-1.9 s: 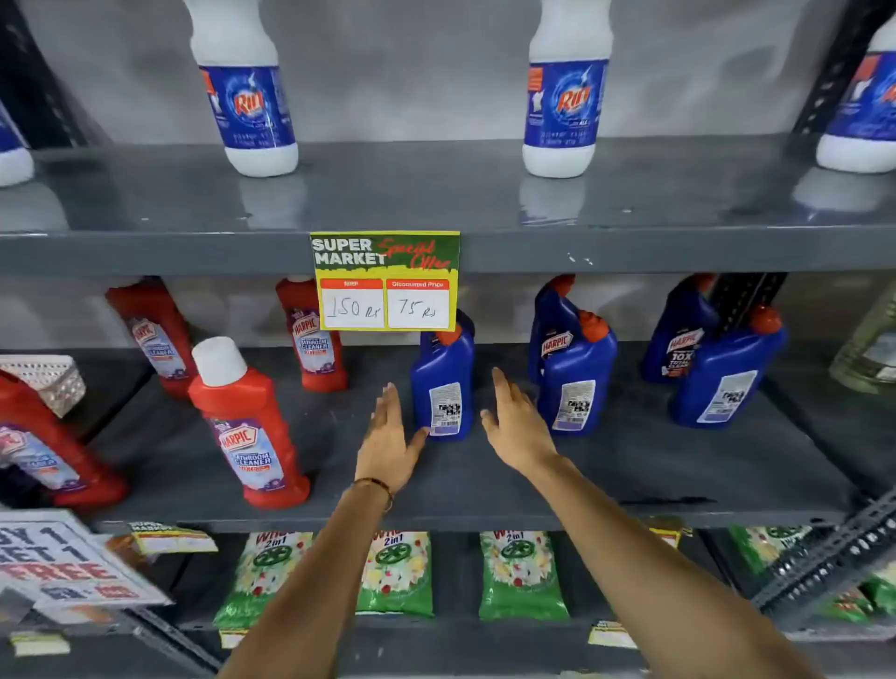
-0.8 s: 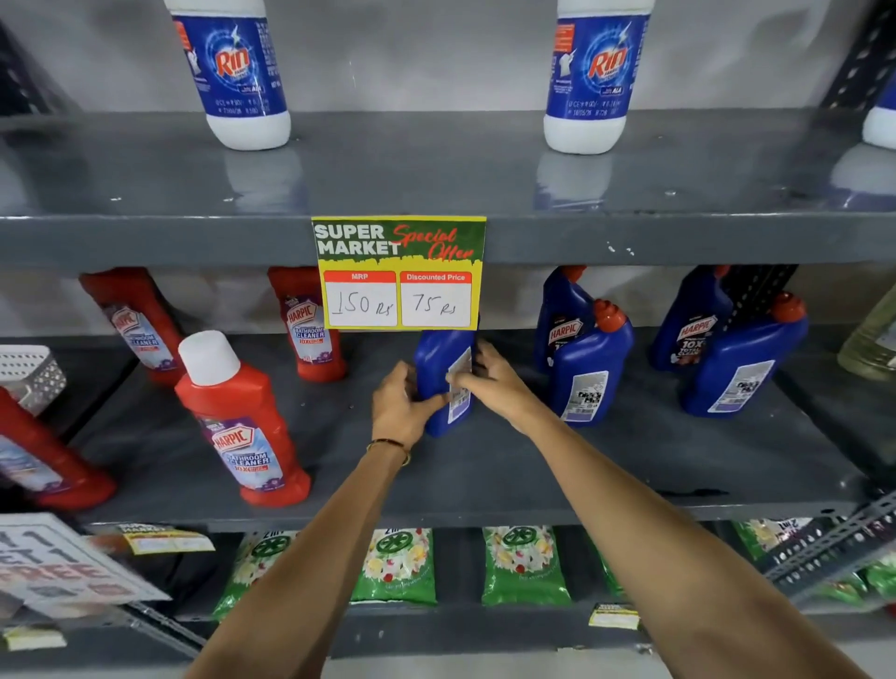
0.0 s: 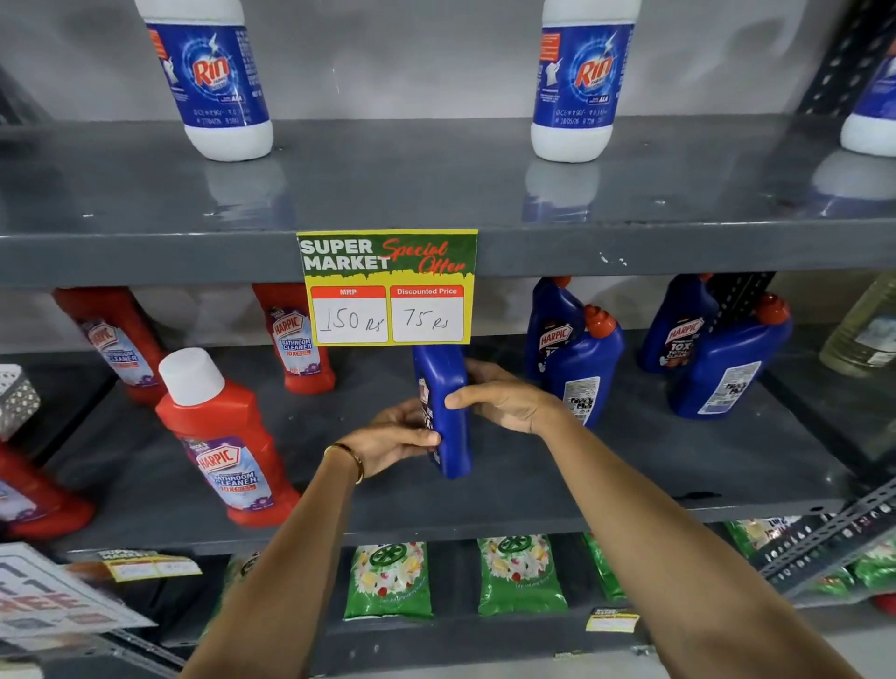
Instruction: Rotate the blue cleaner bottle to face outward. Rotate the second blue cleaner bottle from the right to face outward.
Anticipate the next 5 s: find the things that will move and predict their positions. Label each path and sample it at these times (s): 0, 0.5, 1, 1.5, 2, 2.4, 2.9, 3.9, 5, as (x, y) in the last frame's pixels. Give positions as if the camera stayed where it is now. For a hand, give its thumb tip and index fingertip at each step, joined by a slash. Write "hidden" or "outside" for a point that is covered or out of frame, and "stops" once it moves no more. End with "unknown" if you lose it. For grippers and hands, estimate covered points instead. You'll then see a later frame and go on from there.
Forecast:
blue Harpic cleaner bottle: (582, 371) (582, 371) (582, 371) (582, 371) (584, 372) (582, 372) (603, 353) (586, 366) (574, 382)
left hand: (446, 450)/(454, 413) (458, 432)/(424, 404) (438, 436)/(418, 429) (496, 449)/(482, 449) (568, 421)/(539, 388) (571, 421)/(542, 391) (607, 395)/(568, 386) (615, 412)/(560, 392) (622, 443)/(584, 445)
right hand: (443, 406)/(425, 376) (452, 399)/(446, 366) (462, 423)/(456, 377) (558, 447)/(564, 423) (594, 408)/(598, 370) (586, 404)/(582, 374) (574, 375)/(588, 340) (605, 371)/(592, 344) (681, 405)/(693, 401)

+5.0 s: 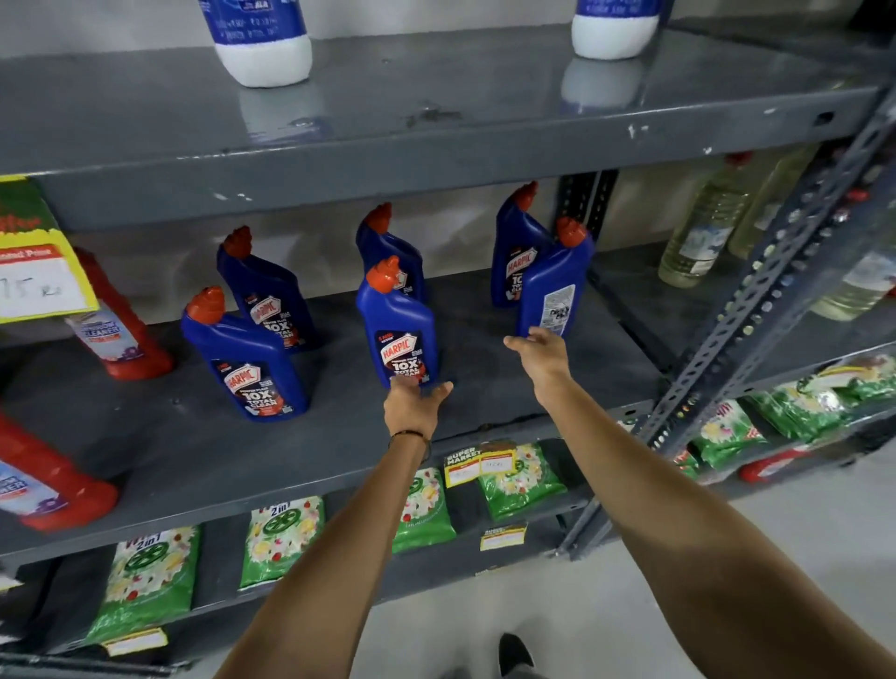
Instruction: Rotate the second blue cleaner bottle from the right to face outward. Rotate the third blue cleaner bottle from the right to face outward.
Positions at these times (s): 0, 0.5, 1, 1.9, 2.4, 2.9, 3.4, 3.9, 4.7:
blue Harpic cleaner bottle: (554, 284) (555, 284) (555, 291) (584, 283) (553, 290) (553, 295) (548, 298) (570, 321) (587, 341)
left hand: (449, 382)/(420, 389) (542, 327)/(502, 306) (551, 322)/(531, 306) (575, 325)/(570, 319) (557, 333)/(522, 323) (552, 340)/(526, 336) (548, 342)/(528, 338) (566, 371)/(544, 367) (581, 394)/(551, 385)
right hand: (505, 337)/(524, 331) (536, 296)/(556, 284) (547, 299)/(564, 284) (589, 286)/(567, 266) (574, 289)/(566, 261) (573, 333)/(565, 313) (565, 342)/(561, 330) (587, 363)/(580, 351) (604, 385)/(596, 373)

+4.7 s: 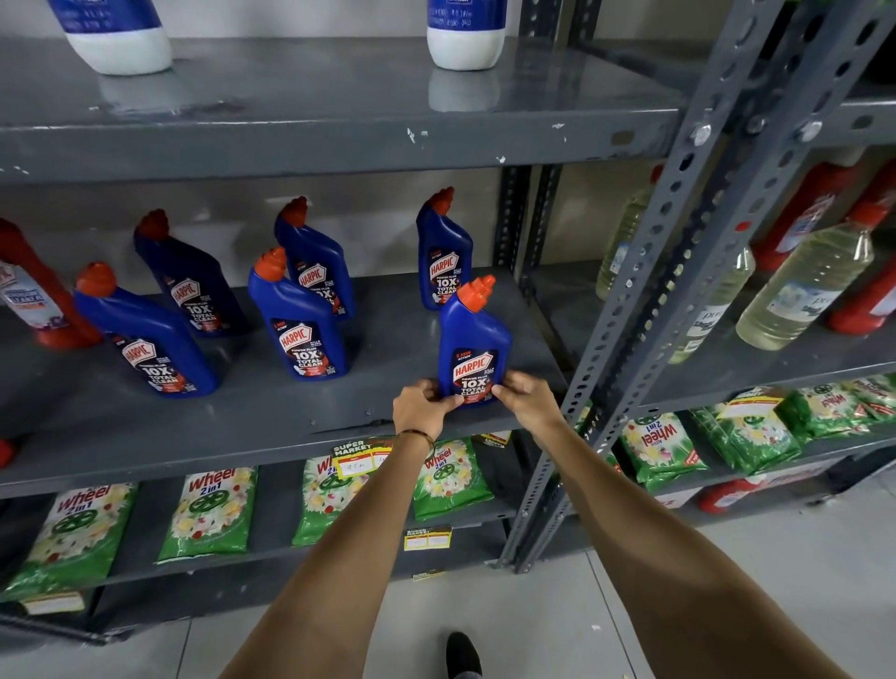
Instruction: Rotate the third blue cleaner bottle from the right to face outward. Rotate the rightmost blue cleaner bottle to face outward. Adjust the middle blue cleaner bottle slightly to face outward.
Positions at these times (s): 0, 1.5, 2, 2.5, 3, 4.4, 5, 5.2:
blue Harpic cleaner bottle: (298, 318) (295, 318) (299, 322) (292, 352) (289, 363) stops
left hand: (466, 398)/(444, 388) (283, 374)/(264, 362) (291, 367)/(288, 359) (279, 390)/(275, 383) (277, 401)/(272, 389) (109, 410)/(112, 403) (133, 376)/(144, 367) (128, 380)/(136, 374)
right hand: (494, 392)/(493, 379) (320, 362)/(355, 349) (321, 354)/(330, 347) (316, 385)/(322, 376) (316, 391)/(324, 382) (185, 411)/(216, 399) (173, 371)/(194, 355) (170, 380)/(194, 361)

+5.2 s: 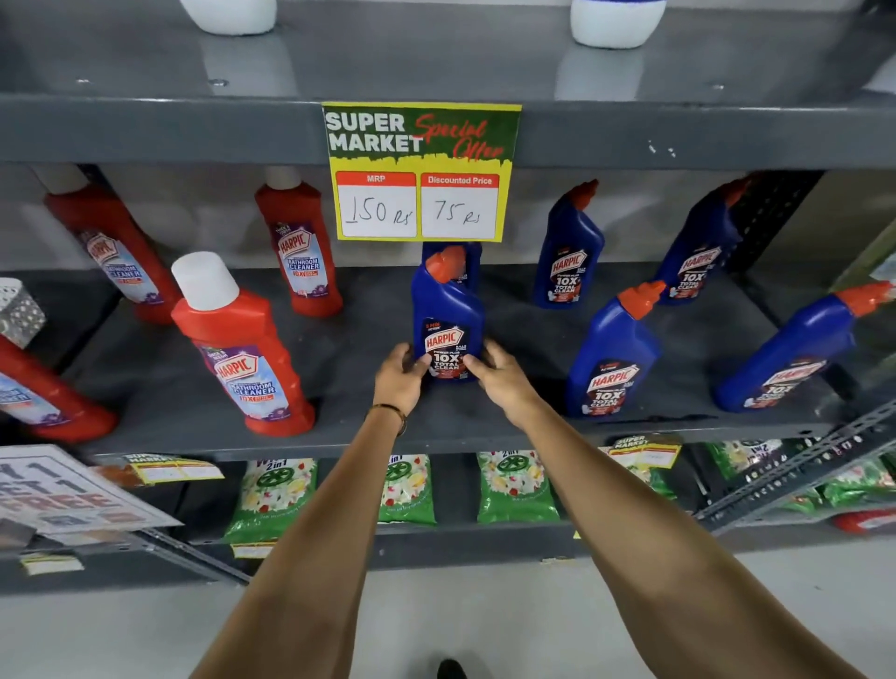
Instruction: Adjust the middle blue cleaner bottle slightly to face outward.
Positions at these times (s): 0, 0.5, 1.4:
blue Harpic cleaner bottle: (447, 318) (449, 353) (449, 362)
left hand: (427, 354)/(419, 348) (429, 390)/(418, 383) (430, 403)/(408, 389)
right hand: (462, 357)/(466, 339) (470, 391)/(469, 372) (470, 404)/(483, 380)

